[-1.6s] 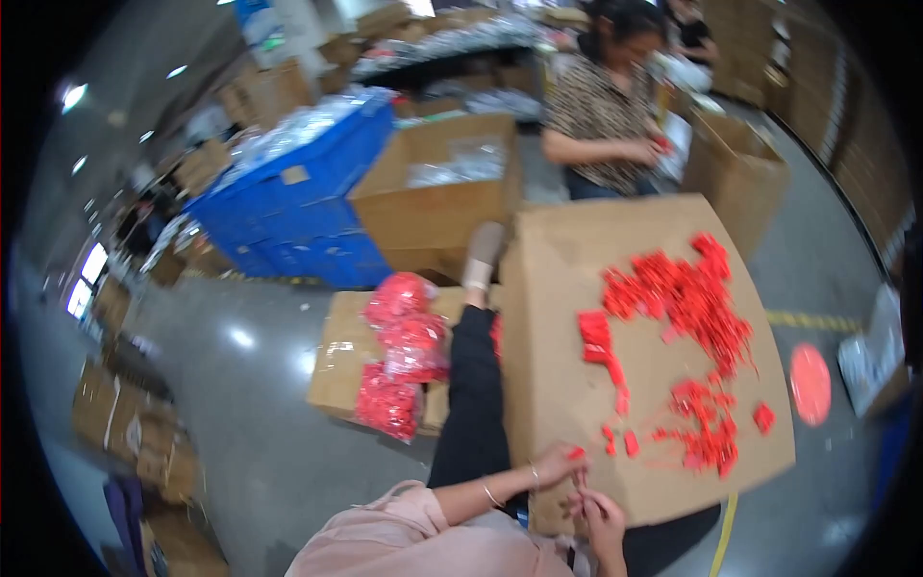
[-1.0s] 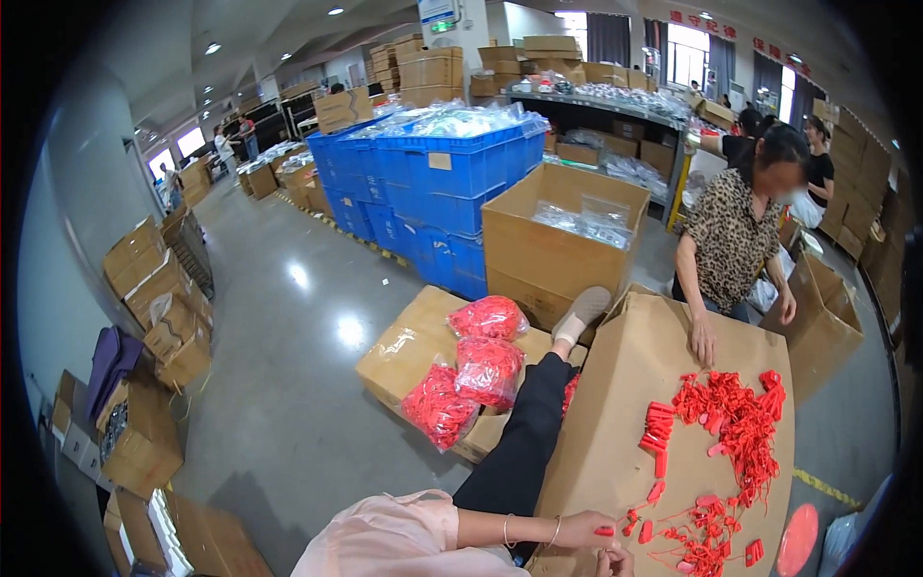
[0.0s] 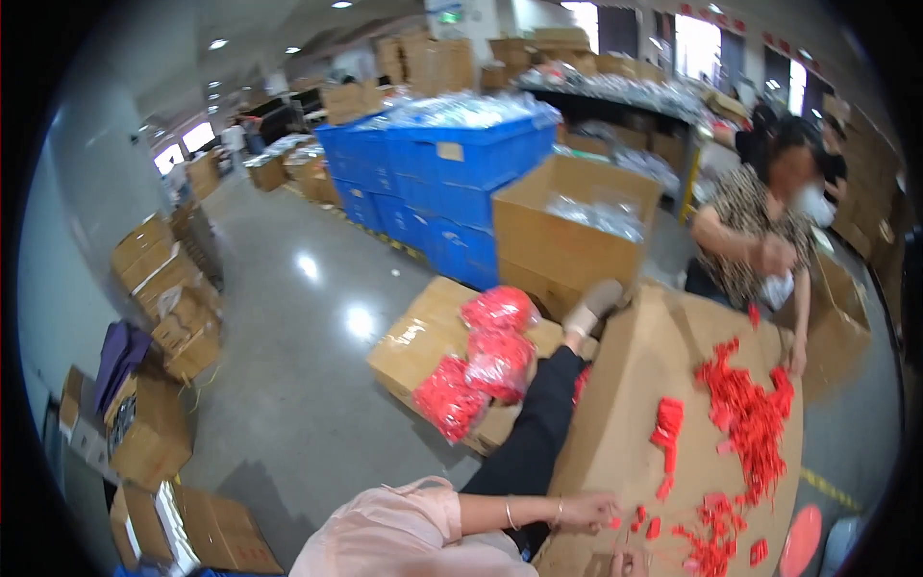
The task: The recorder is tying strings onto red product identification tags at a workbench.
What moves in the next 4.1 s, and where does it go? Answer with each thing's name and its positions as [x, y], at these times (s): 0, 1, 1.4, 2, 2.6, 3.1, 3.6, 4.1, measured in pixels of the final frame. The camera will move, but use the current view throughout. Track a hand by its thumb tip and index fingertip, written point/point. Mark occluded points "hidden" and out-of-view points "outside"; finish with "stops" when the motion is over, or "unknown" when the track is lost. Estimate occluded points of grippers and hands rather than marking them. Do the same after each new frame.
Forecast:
red rectangular plastic tag: [614, 522] [602, 519] [600, 522] [600, 521] [604, 517] [584, 484] [566, 442] [623, 435]
left hand: [612, 519]/[618, 518] [593, 523]/[607, 518] [594, 526]/[610, 521] [596, 525]/[610, 522] [603, 523]/[613, 521] [578, 483]/[590, 479] [577, 438]/[586, 427] [618, 446]/[627, 431]
right hand: [620, 551]/[622, 547] [614, 536]/[619, 532] [615, 534]/[619, 532] [612, 534]/[617, 533] [610, 531]/[614, 528] [580, 500]/[586, 496] [565, 462]/[570, 462] [646, 440]/[647, 435]

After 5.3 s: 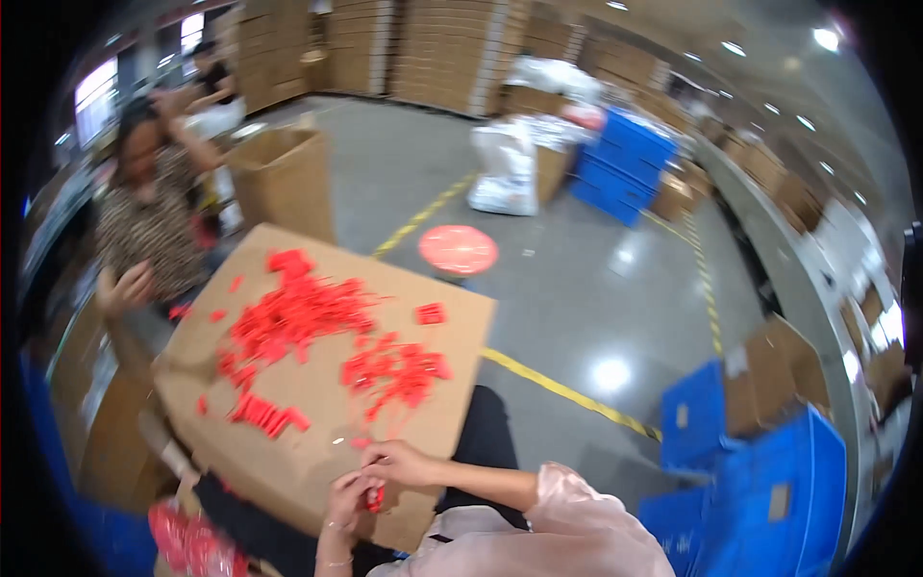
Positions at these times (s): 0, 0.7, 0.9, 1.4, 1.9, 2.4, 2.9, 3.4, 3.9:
red rectangular plastic tag: hidden [398, 456] [383, 421] hidden hidden hidden [359, 472] [308, 520] hidden
red string with rounded end tab: [374, 498] [392, 489] [381, 464] [391, 471] [403, 479] [415, 487] [389, 497] [312, 539] hidden
left hand: [369, 478]/[377, 484] [381, 448]/[391, 449] [361, 426]/[371, 427] [419, 391]/[430, 398] [424, 409]/[431, 417] [389, 438]/[392, 435] [345, 464]/[349, 461] [290, 509]/[296, 509] [302, 514]/[308, 514]
right hand: [366, 471]/[366, 471] [405, 449]/[398, 450] [384, 432]/[376, 431] [423, 441]/[424, 439] [429, 429]/[436, 421] [405, 443]/[405, 435] [351, 456]/[348, 453] [298, 510]/[294, 507] [306, 498]/[306, 499]

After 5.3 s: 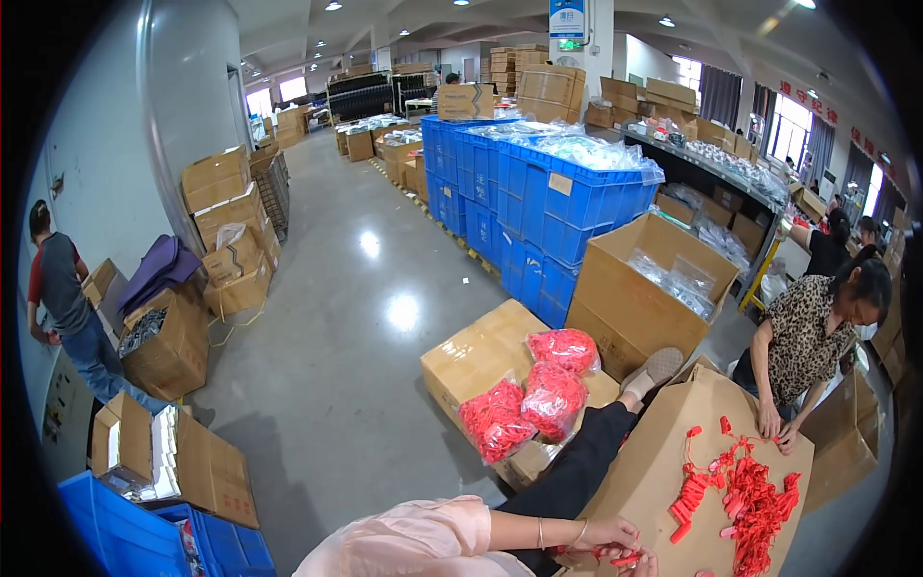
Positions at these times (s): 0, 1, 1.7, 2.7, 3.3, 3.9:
red rectangular plastic tag: [626, 560] outside [614, 569] [624, 566] outside outside
red string with rounded end tab: [601, 552] [581, 558] [627, 575] [653, 568] [642, 547] [616, 570]
left hand: [638, 544]/[629, 549] outside [632, 565]/[629, 568] [647, 568]/[650, 564] [646, 545]/[649, 541] [611, 569]/[612, 564]
right hand: [644, 556]/[639, 549] outside outside [659, 576]/[666, 569] [620, 576]/[626, 569] outside/[645, 574]

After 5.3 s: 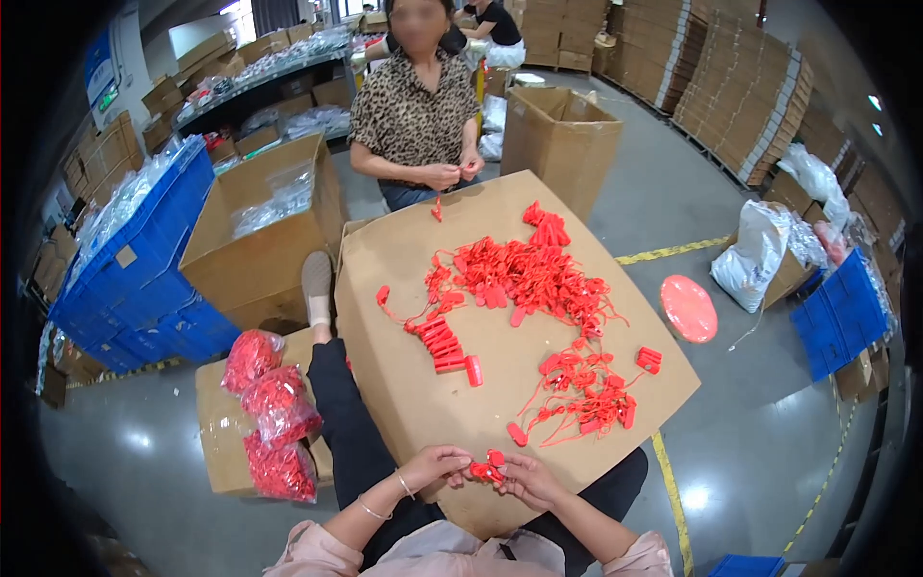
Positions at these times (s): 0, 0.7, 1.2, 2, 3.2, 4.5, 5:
red rectangular plastic tag: [496, 460] [596, 105] hidden hidden hidden hidden hidden
red string with rounded end tab: [483, 472] [591, 108] hidden hidden hidden hidden hidden
red string with rounded end tab: hidden hidden [537, 465] [484, 478] stops
red plastic tag with round silver spot: [473, 371] [473, 371] [473, 371] [467, 372] [463, 411] [459, 431] [461, 432]
left hand: [465, 460]/[472, 463] [453, 429]/[455, 425] [458, 385]/[460, 367] [463, 389]/[456, 381] [472, 422]/[472, 417] [473, 440]/[475, 433] [475, 443]/[477, 433]
right hand: [504, 465]/[494, 455] [493, 434]/[484, 428] [603, 416]/[599, 413] [500, 468]/[504, 462] [503, 421]/[498, 422] [501, 442]/[504, 439] [501, 443]/[505, 441]

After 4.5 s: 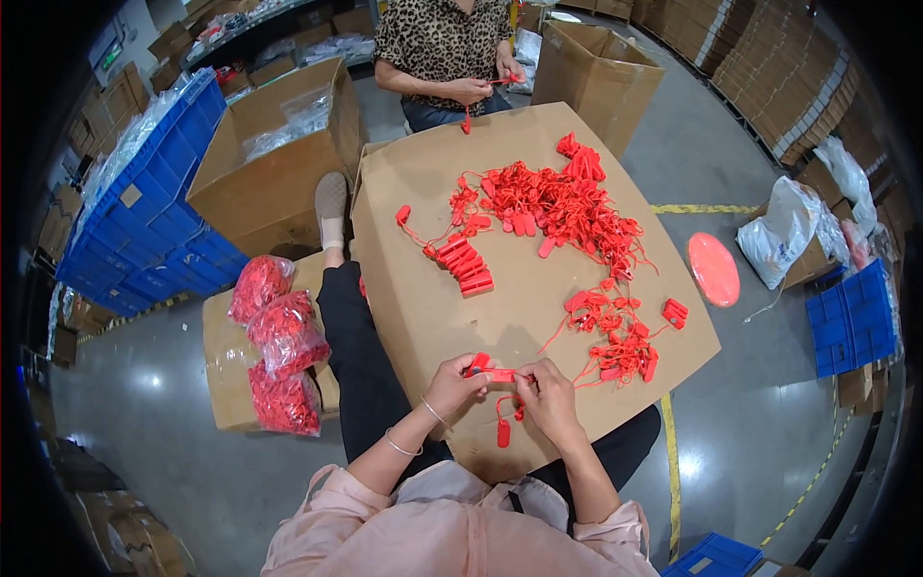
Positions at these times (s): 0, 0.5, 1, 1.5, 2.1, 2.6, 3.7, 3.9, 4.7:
left hand: [491, 375]/[493, 368] [492, 378]/[495, 367] [492, 377]/[495, 368] [498, 379]/[501, 373] [497, 377]/[498, 368] [474, 357]/[488, 356] [473, 363]/[488, 348] [473, 364]/[490, 349] [478, 372]/[498, 353]

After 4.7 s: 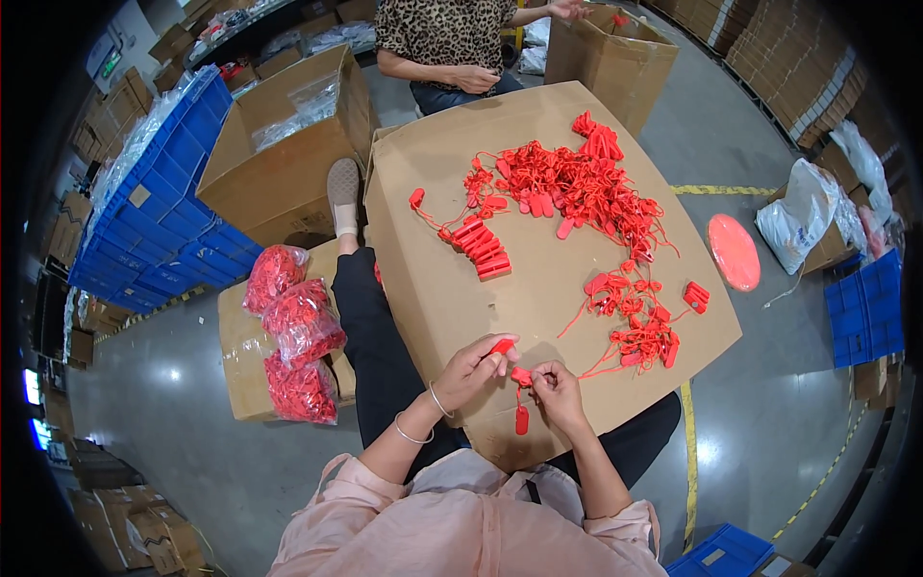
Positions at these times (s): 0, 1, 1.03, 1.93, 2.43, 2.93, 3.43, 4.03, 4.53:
red rectangular plastic tag: [521, 375] [514, 373] [515, 372] [515, 374] [517, 376] [509, 360] [520, 356] [533, 366] [533, 387]
red string with rounded end tab: [522, 404] [518, 405] [518, 405] [519, 405] [523, 407] [510, 405] [508, 411] [501, 406] [515, 416]
red plastic tag with round silver spot: [502, 346] [486, 341] [487, 340] [490, 324] [481, 317] stops
left hand: [496, 358]/[516, 339] [482, 351]/[500, 338] [482, 351]/[500, 337] [488, 326]/[490, 315] [517, 374]/[526, 365] [516, 363]/[519, 359] [531, 354]/[529, 363] [515, 368]/[512, 378] [531, 395]/[534, 399]
right hand: [533, 375]/[533, 377] [527, 373]/[528, 374] [527, 374]/[528, 374] [527, 376]/[530, 376] [528, 381]/[531, 379] [517, 388]/[521, 384] [558, 367]/[559, 370] [574, 359]/[571, 352] [540, 377]/[534, 373]

